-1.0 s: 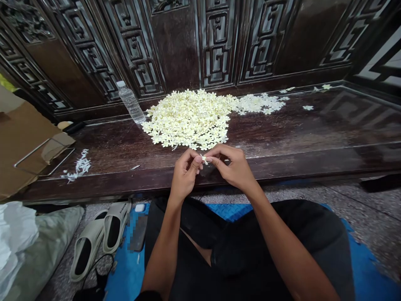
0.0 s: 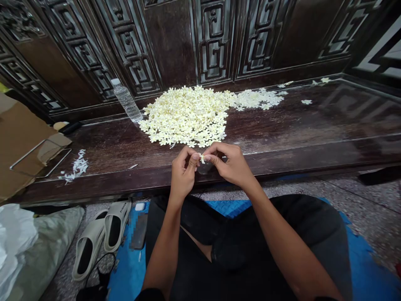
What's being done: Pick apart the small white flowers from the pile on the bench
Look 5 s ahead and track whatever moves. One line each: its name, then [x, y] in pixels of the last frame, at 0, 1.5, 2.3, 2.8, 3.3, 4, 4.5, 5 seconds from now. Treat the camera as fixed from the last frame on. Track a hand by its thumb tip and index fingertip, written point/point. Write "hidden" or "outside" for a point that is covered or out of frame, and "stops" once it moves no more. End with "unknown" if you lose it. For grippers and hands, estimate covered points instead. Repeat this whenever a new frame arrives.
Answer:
small white flower: hidden [216, 150] [221, 152] [224, 150] [224, 150] hidden hidden [216, 155]
left hand: [200, 153]/[198, 163] [193, 148]/[192, 156] [200, 151]/[198, 163] [199, 149]/[199, 149] [204, 153]/[201, 158] [197, 152]/[196, 163] [192, 148]/[191, 164] [189, 147]/[193, 162]
right hand: [202, 157]/[205, 160] [214, 141]/[220, 150] [205, 150]/[209, 156] [206, 150]/[210, 153] [206, 150]/[210, 152] [204, 149]/[209, 160] [201, 151]/[206, 160] [198, 153]/[205, 159]

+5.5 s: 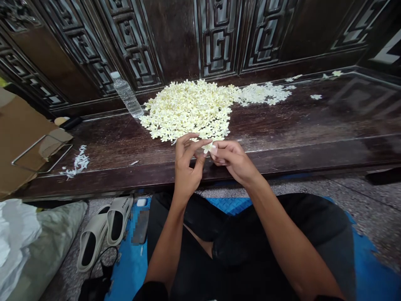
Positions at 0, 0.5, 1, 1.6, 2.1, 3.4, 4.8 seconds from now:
small white flower: [209, 148] [206, 151] [202, 153] [205, 157] stops
left hand: [207, 151]/[211, 144] [203, 151]/[203, 156] [202, 153]/[198, 153] [204, 154]/[203, 154] stops
right hand: [210, 147]/[218, 160] [211, 145]/[216, 154] [204, 150]/[206, 151] [206, 154]/[205, 150] [204, 158]/[205, 153] stops

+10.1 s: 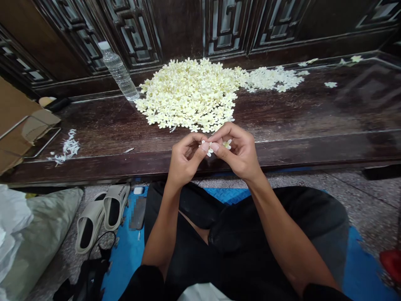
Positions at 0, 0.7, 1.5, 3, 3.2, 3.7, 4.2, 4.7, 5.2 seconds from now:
small white flower: [210, 149] [210, 149] [203, 35] [211, 86] [214, 86] [213, 83] [210, 85] [212, 84] [213, 88]
small white flower: [227, 145] [229, 144] hidden hidden hidden [218, 95] hidden hidden hidden
left hand: [212, 145]/[209, 145] [214, 145]/[209, 145] [212, 41]/[206, 43] [208, 91]/[213, 85] [207, 91]/[217, 83] [208, 90]/[219, 76] [208, 99]/[212, 62] [207, 96]/[217, 68] [206, 102]/[218, 90]
right hand: [210, 146]/[211, 145] [212, 141]/[209, 143] [205, 33]/[208, 36] [213, 85]/[211, 101] [216, 80]/[214, 99] [213, 80]/[218, 96] [216, 88]/[218, 99] [216, 86]/[216, 98] [207, 93]/[210, 115]

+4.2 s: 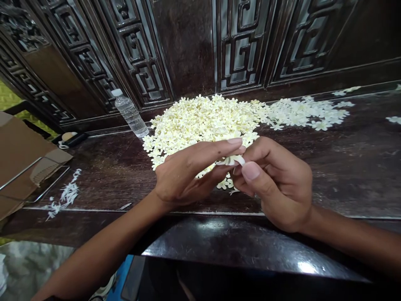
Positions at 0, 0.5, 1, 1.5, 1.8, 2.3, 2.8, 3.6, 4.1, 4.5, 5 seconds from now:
small white flower: [232, 161] [235, 159] [236, 163] [238, 163] [232, 160] [235, 164] [237, 167] stops
left hand: [227, 170]/[238, 142] [226, 168]/[247, 150] [225, 176]/[245, 164] [229, 172]/[251, 155] [235, 166]/[254, 115] [237, 169]/[257, 114] [235, 170]/[260, 116] [237, 170]/[266, 119] [233, 169]/[263, 121] [237, 174]/[269, 129] [234, 170]/[257, 125]
right hand: [243, 169]/[246, 179] [242, 164]/[241, 173] [228, 182]/[233, 206] [232, 180]/[238, 205] [238, 154]/[247, 159] [236, 154]/[242, 167] [238, 157]/[243, 167] [237, 157]/[244, 167] [237, 158]/[244, 165] [238, 156]/[243, 165] [239, 155]/[245, 164]

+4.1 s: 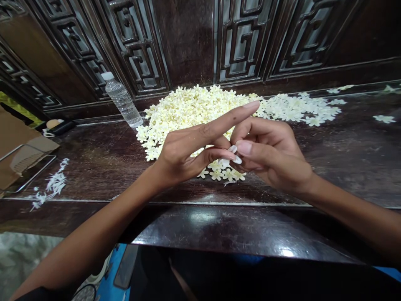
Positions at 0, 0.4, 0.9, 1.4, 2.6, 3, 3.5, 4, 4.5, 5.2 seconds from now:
small white flower: [236, 155] [235, 155] [236, 154] [236, 154] [233, 160] [233, 160] [233, 159] [233, 159] [233, 159] [226, 151]
left hand: [230, 157]/[267, 101] [234, 161]/[272, 109] [231, 157]/[259, 106] [232, 161]/[264, 107] [234, 159]/[262, 118] [237, 162]/[262, 120] [237, 160]/[266, 122] [234, 157]/[266, 121] [235, 161]/[261, 130] [236, 162]/[226, 147]
right hand: [234, 145]/[241, 153] [236, 143]/[240, 153] [237, 142]/[242, 152] [236, 144]/[240, 152] [235, 153]/[241, 158] [233, 151]/[240, 159] [235, 150]/[244, 159] [235, 151]/[242, 159] [230, 152]/[239, 158] [229, 149]/[236, 154]

